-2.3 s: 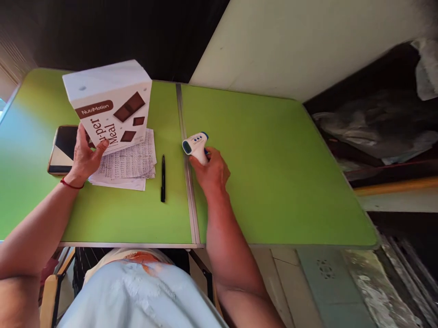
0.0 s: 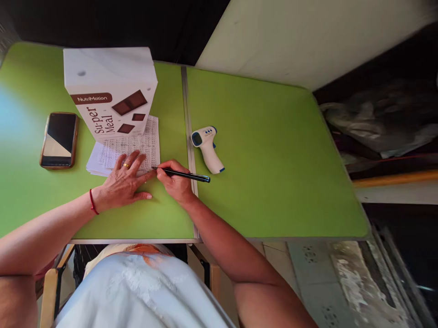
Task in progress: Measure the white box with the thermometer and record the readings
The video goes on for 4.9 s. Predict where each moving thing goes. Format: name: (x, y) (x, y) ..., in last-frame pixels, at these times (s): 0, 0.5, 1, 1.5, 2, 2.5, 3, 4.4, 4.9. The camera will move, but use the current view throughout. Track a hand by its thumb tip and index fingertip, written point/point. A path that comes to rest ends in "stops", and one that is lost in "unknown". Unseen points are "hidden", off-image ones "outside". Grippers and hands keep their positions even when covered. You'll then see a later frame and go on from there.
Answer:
right hand: (157, 168)/(157, 172) (156, 169)/(157, 172) (156, 168)/(158, 171) (157, 168)/(159, 172) (158, 168)/(160, 171) (161, 167)/(162, 170) (160, 168)/(162, 171) (176, 157)/(170, 147) (174, 161)/(163, 151)

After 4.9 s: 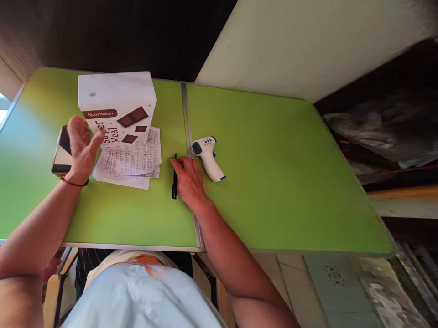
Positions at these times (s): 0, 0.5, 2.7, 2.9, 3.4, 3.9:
white NutriMotion Super Meal box: (118, 109) (123, 110) (139, 134) stops
white and blue infrared thermometer: (207, 157) (207, 157) (150, 182) (150, 181) (150, 181) (160, 179)
right hand: (178, 170)/(166, 159) (177, 172)/(163, 162) (146, 190)/(143, 192) (146, 191)/(143, 193) (147, 190)/(143, 191) (156, 187)/(147, 186)

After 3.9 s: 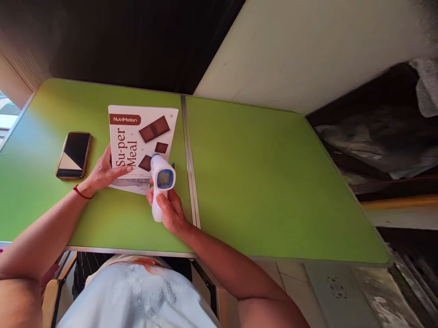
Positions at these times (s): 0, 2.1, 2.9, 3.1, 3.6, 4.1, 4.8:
white NutriMotion Super Meal box: (140, 140) (136, 119) stops
white and blue infrared thermometer: (162, 184) (198, 163) stops
black pen: (173, 167) (185, 173) (197, 180) (197, 186) (198, 185) (202, 182) (201, 186)
left hand: (135, 169)/(127, 148) (137, 175)/(106, 138) unknown
right hand: (157, 192)/(148, 191) (185, 175)/(177, 165) (190, 172)/(185, 158) (185, 172)/(181, 164) (177, 171)/(176, 169) (176, 173)/(179, 174) (173, 178)/(174, 181)

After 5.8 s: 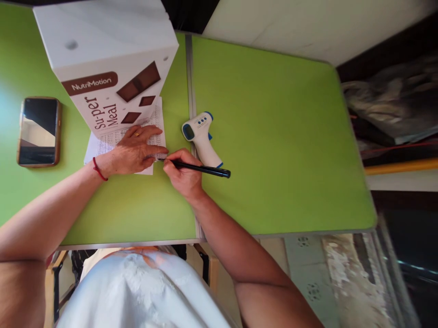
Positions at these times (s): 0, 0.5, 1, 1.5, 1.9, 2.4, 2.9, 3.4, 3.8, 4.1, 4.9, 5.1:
black pen: (195, 168) (202, 167) (195, 167) (195, 167) (197, 167) (199, 167) (196, 166) (202, 166) (200, 166) (206, 167) (199, 165) (203, 166)
right hand: (164, 160)/(166, 163) (168, 158)/(169, 162) (165, 159)/(167, 163) (165, 159)/(167, 163) (166, 158)/(168, 162) (167, 158)/(170, 162) (166, 159)/(169, 163) (170, 157)/(172, 162) (169, 159)/(171, 163) (174, 157)/(175, 162) (170, 159)/(172, 162) (170, 158)/(173, 162)

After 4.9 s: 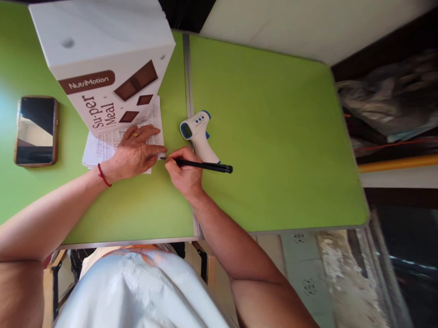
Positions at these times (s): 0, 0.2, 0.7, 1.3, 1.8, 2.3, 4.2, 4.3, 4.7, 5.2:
white NutriMotion Super Meal box: (107, 65) (107, 65) (107, 65) (107, 65) (107, 65) (102, 82) (154, 70) (154, 70) (157, 68) (157, 68)
black pen: (196, 164) (200, 165) (196, 164) (196, 179) (172, 198) stops
stack of printed record sheets: (126, 138) (126, 138) (126, 138) (126, 138) (126, 138) (126, 138) (126, 138) (126, 138) (126, 162) (126, 162)
left hand: (152, 155)/(163, 153) (152, 155)/(163, 153) (152, 155)/(163, 153) (151, 155)/(161, 152) (122, 139)/(118, 141) (36, 97)/(25, 72) unknown
right hand: (167, 158)/(170, 161) (168, 156)/(171, 161) (166, 157)/(169, 161) (169, 154)/(168, 152) (178, 155)/(162, 144) (119, 105)/(130, 67) (158, 88)/(172, 60) (157, 93)/(169, 68) (154, 128)/(154, 123) (147, 138)/(147, 135)

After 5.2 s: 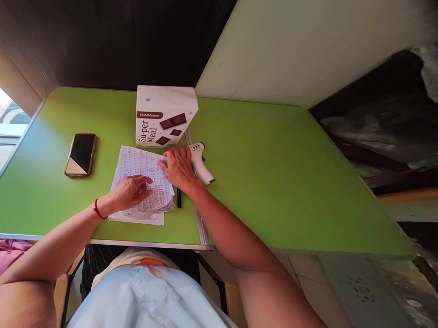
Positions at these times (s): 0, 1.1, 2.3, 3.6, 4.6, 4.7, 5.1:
stack of printed record sheets: (142, 182) (126, 190) (143, 181) (147, 183) (139, 189) (139, 189) (145, 190)
left hand: (149, 190)/(151, 186) (145, 171)/(136, 158) (127, 162)/(126, 153) (133, 162)/(135, 161) unknown
right hand: (160, 161)/(160, 158) (158, 171)/(139, 158) (163, 158)/(161, 151) (164, 157)/(161, 153) (162, 183)/(160, 187) (160, 177)/(160, 182) (198, 137)/(189, 137)

